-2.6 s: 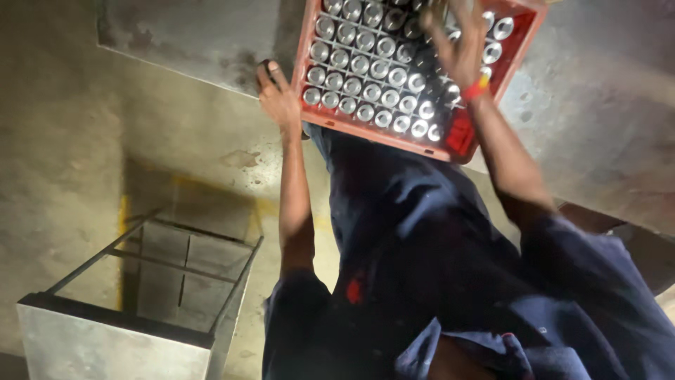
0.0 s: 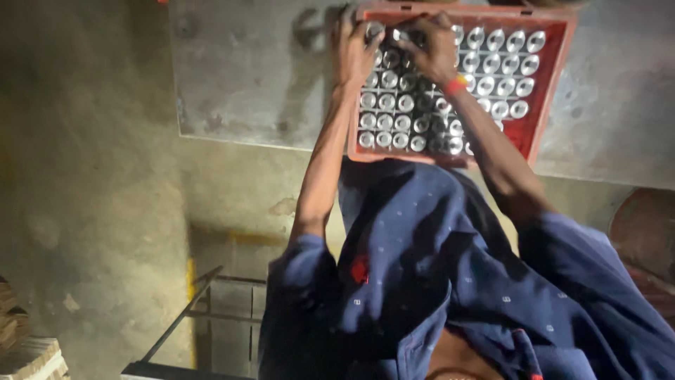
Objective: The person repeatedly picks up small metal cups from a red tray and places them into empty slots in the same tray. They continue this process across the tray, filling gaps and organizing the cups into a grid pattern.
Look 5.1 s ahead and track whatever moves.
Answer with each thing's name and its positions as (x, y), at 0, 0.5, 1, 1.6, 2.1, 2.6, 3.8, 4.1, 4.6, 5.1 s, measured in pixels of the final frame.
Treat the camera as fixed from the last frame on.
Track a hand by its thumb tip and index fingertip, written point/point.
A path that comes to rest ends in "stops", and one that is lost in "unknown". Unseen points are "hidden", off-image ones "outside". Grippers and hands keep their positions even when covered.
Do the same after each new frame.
steel cylindrical cup: hidden hidden (414, 34) (406, 50) (420, 34) stops
steel cylindrical cup: hidden hidden (437, 34) (471, 53) (441, 30) stops
steel cylindrical cup: hidden hidden hidden hidden (476, 35) (498, 35) hidden hidden (486, 31) (486, 31)
steel cylindrical cup: hidden hidden hidden hidden hidden hidden (511, 36) (495, 44) (507, 33) (507, 33)
steel cylindrical cup: hidden hidden hidden hidden hidden hidden (582, 39) (530, 48) (528, 34) (528, 34)
steel cylindrical cup: hidden hidden hidden hidden hidden hidden hidden hidden (527, 38) (557, 60)
left hand: (391, 24)/(376, 6) (382, 48)/(374, 18) (422, 31)/(405, 5) (407, 24)/(407, 23) (438, 35)/(435, 13) (466, 7)/outside outside (489, 47)/(488, 21) (450, 72)/(455, 60) (418, 89)/(419, 82)
right hand: (378, 28)/(394, 5) (385, 41)/outside (415, 13)/outside outside (461, 38)/(473, 1) (494, 5)/outside outside (495, 35)/(535, 1) (534, 10)/outside (572, 28)/(574, 17)

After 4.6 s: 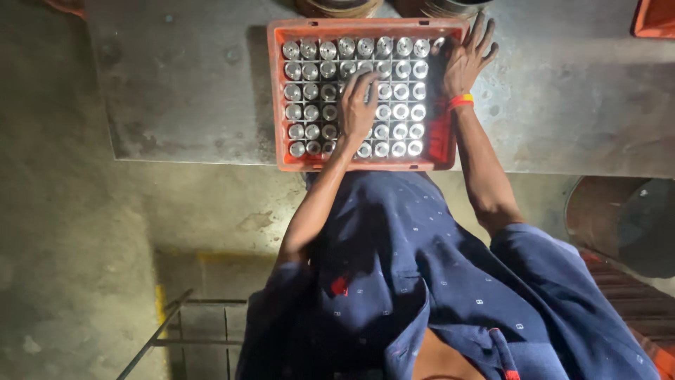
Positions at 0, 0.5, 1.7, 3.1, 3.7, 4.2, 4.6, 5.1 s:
steel cylindrical cup: (440, 46) (466, 65) (454, 42) (454, 42) (454, 42) (454, 42) (454, 42) hidden
steel cylindrical cup: hidden hidden hidden hidden (342, 131) (311, 99) (310, 87) (310, 87)
steel cylindrical cup: hidden hidden hidden hidden (368, 111) (339, 98) (335, 94) (331, 88)
left hand: (377, 82)/(380, 71) (350, 99)/(349, 92) (322, 50)/(303, 36) (282, 75)/(288, 61) (348, 140)/(349, 102) (320, 116)/(322, 95) (316, 118)/(307, 101) (325, 114)/(305, 94)
right hand: (441, 21)/outside (474, 36)/(477, 26) (314, 70)/(321, 52) (387, 51)/(378, 49) (369, 85)/(375, 82) (335, 109)/(345, 80) (344, 112)/(342, 96) (341, 112)/(338, 100)

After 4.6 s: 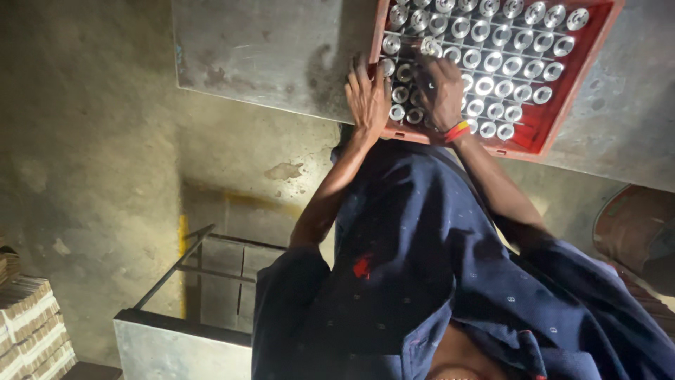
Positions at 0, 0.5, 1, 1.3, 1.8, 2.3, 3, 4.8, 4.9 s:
steel cylindrical cup: hidden hidden (457, 66) (419, 79) (417, 64) (417, 64) (417, 64) hidden hidden
steel cylindrical cup: hidden hidden hidden hidden hidden (438, 97) (415, 84) hidden hidden
steel cylindrical cup: hidden hidden hidden hidden hidden hidden hidden (475, 16) (500, 20)
left hand: (385, 74)/(382, 54) (395, 72)/(381, 46) (376, 53)/(376, 66) (399, 87)/(394, 60) (399, 92)/(387, 70) (396, 83)/(396, 77) (398, 112)/(391, 100) outside outside
right hand: (420, 73)/(423, 55) (416, 73)/(417, 59) (475, 47)/(471, 48) (413, 89)/(431, 68) (408, 100)/(415, 81) (442, 82)/(440, 79) (400, 114)/(403, 109) outside outside

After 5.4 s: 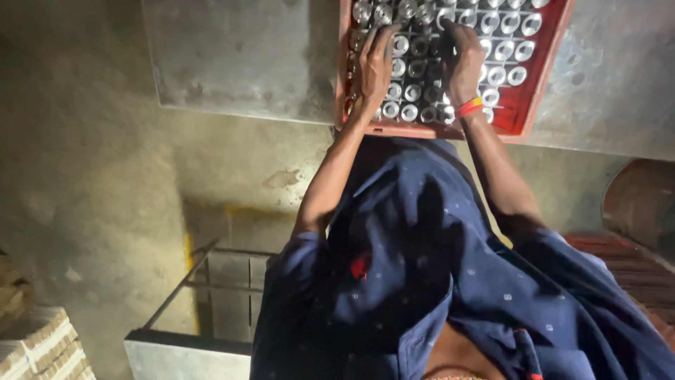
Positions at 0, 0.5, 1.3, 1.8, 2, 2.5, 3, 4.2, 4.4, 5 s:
steel cylindrical cup: hidden (446, 40) (423, 43) (423, 43) (423, 43) (423, 43) (423, 43) (423, 43) hidden hidden
steel cylindrical cup: hidden hidden (394, 66) (388, 79) (393, 76) (400, 65) (400, 65) (400, 65) (400, 65) hidden
steel cylindrical cup: hidden hidden (419, 70) (452, 75) (421, 81) (419, 67) (419, 67) (419, 67) (419, 67) hidden
steel cylindrical cup: hidden hidden hidden hidden hidden (419, 91) (440, 94) (418, 87) (415, 86) hidden
steel cylindrical cup: hidden hidden hidden hidden hidden hidden hidden (391, 92) (386, 111) hidden
steel cylindrical cup: hidden hidden hidden hidden hidden hidden hidden (450, 93) (422, 109) hidden
left hand: (398, 31)/(407, 6) (402, 29)/(390, 18) (402, 71)/(390, 58) (385, 63)/(390, 61) (398, 92)/(399, 69) (410, 91)/(397, 76) (400, 89)/(390, 73) (398, 84)/(399, 79) (395, 115)/(393, 98) (424, 32)/(421, 11)
right hand: (445, 42)/(445, 14) (458, 25)/(461, 10) (410, 73)/(416, 64) (450, 58)/(450, 60) (419, 94)/(432, 70) (413, 97)/(419, 84) (428, 100)/(448, 80) (458, 87)/(462, 73) (425, 120)/(428, 97) (454, 26)/(461, 15)

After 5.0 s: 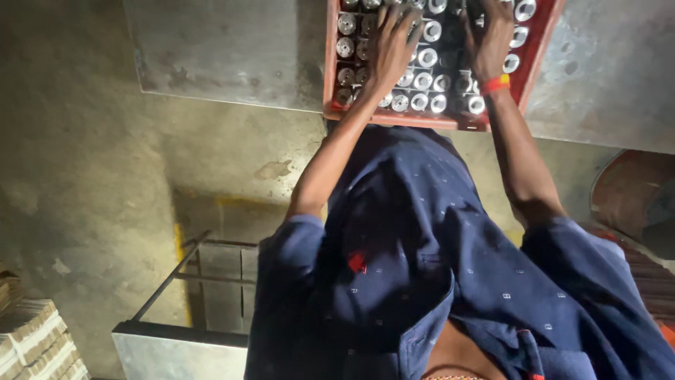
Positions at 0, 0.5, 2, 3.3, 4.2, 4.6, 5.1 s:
steel cylindrical cup: hidden hidden (476, 32) (429, 35) stops
steel cylindrical cup: hidden hidden hidden (446, 69) (424, 57) stops
steel cylindrical cup: hidden hidden hidden hidden (460, 82) (419, 88) (418, 81)
right hand: (457, 14)/(464, 2) outside (497, 9)/(488, 3) (440, 67)/(447, 54) (479, 66)/(479, 52) (421, 113)/(429, 89) (414, 112)/(415, 101)

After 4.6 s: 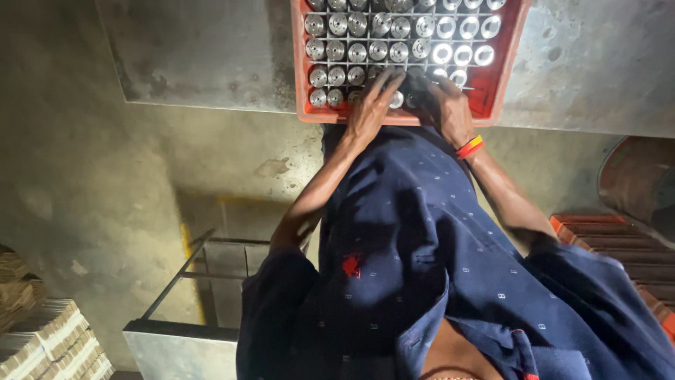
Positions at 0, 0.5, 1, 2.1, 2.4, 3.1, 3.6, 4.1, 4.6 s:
steel cylindrical cup: (394, 99) (391, 93) (387, 87) hidden hidden hidden hidden hidden hidden
steel cylindrical cup: hidden hidden hidden hidden hidden hidden (468, 29) (442, 23) (436, 18)
left hand: (392, 100)/(400, 76) (401, 98)/(413, 84) (402, 88)/(398, 71) outside outside (431, 4)/outside (432, 16)/outside (404, 45)/(428, 12) (425, 46)/(417, 34)
right hand: (422, 105)/(428, 79) (415, 103)/(415, 92) (441, 85)/(442, 75) unknown

